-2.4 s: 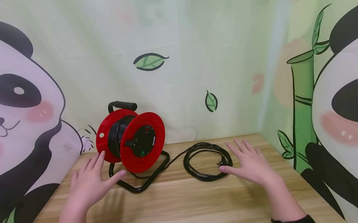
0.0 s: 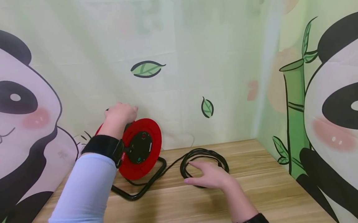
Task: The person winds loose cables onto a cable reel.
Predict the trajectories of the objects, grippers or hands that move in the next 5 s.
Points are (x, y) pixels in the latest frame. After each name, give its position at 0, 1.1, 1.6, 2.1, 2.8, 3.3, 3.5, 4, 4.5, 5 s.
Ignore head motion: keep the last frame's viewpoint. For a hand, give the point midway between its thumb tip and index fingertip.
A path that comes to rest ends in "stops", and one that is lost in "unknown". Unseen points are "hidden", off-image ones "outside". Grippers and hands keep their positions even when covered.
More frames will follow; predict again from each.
red cable reel: (134, 149) (131, 151) (127, 156) (117, 161) (106, 167) stops
black power cable with plug: (202, 164) (202, 164) (202, 164) (202, 164) (202, 164) (202, 164) (202, 164) (202, 178) (210, 176) (226, 176)
left hand: (135, 113) (134, 116) (128, 117) (122, 122) (109, 128) stops
right hand: (185, 165) (185, 165) (186, 165) (187, 165) (189, 165) (185, 170) (185, 174) (192, 188) (198, 188) (217, 188)

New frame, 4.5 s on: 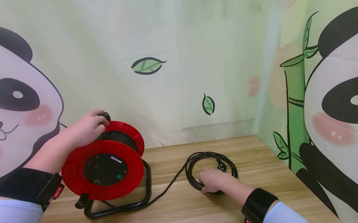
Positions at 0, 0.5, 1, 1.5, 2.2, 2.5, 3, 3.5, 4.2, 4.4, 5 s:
black power cable with plug: (210, 170) (226, 170) (238, 169) stops
left hand: (110, 125) (110, 125) (110, 125) (111, 124) (108, 125) (99, 128) (85, 149) (74, 166) unknown
right hand: (199, 183) (217, 183) (224, 180) (225, 180) (213, 165) (199, 161) (175, 169) (161, 178) (152, 185) unknown

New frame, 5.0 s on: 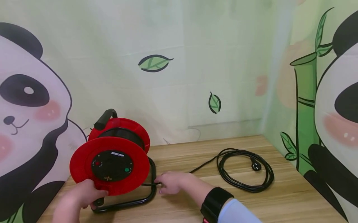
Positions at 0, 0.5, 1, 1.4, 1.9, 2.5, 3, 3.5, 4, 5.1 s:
black power cable with plug: (244, 170) (244, 169) (244, 168) (247, 168) (248, 168) (246, 169) (241, 170) (238, 170) (237, 173) (232, 174)
left hand: (110, 189) (111, 189) (111, 190) (112, 189) (112, 189) (105, 187) (95, 181) (86, 166) (90, 149) (107, 142)
right hand: (157, 181) (160, 181) (180, 164) (199, 154) (202, 152) (195, 154) (186, 156) (174, 156) (161, 159) (153, 164)

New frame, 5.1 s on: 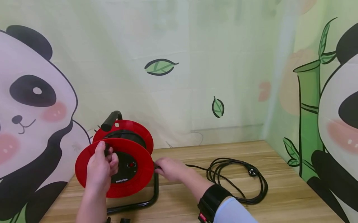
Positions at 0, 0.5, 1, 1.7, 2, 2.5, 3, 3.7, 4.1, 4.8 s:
black power cable with plug: (236, 178) (238, 178) (232, 181) (232, 181) (233, 181) (235, 180) (229, 180) (220, 180) (218, 181) (214, 186)
left hand: (113, 143) (112, 143) (106, 144) (105, 144) (112, 145) (131, 148) (147, 159) (150, 175) stops
right hand: (156, 166) (178, 163) (199, 157) (203, 156) (198, 155) (187, 158) (172, 163) (157, 169) (161, 169) (177, 164)

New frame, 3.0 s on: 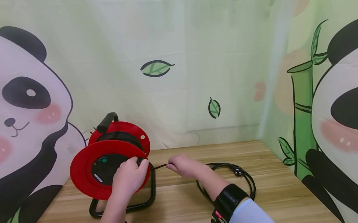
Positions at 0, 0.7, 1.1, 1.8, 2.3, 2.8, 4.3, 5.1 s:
black power cable with plug: (225, 180) (217, 180) (215, 181) (211, 186) (213, 186) (214, 185) stops
left hand: (144, 160) (146, 176) (146, 177) (146, 177) (146, 178) (146, 179) (134, 193) (108, 192)
right hand: (169, 164) (154, 170) (158, 170) (174, 165) (187, 157) (199, 150) (182, 158) (164, 164)

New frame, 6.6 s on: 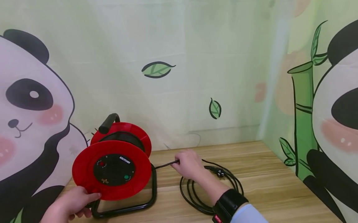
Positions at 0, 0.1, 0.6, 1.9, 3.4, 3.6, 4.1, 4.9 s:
black power cable with plug: (210, 186) (210, 186) (207, 187) (223, 171) (224, 175) (223, 176) (218, 177) (206, 180)
left hand: (105, 191) (106, 191) (105, 191) (105, 190) (97, 185) (94, 184) (90, 176) (91, 157)
right hand: (174, 161) (174, 161) (177, 160) (219, 142) (217, 146) (215, 147) (209, 149) (195, 152)

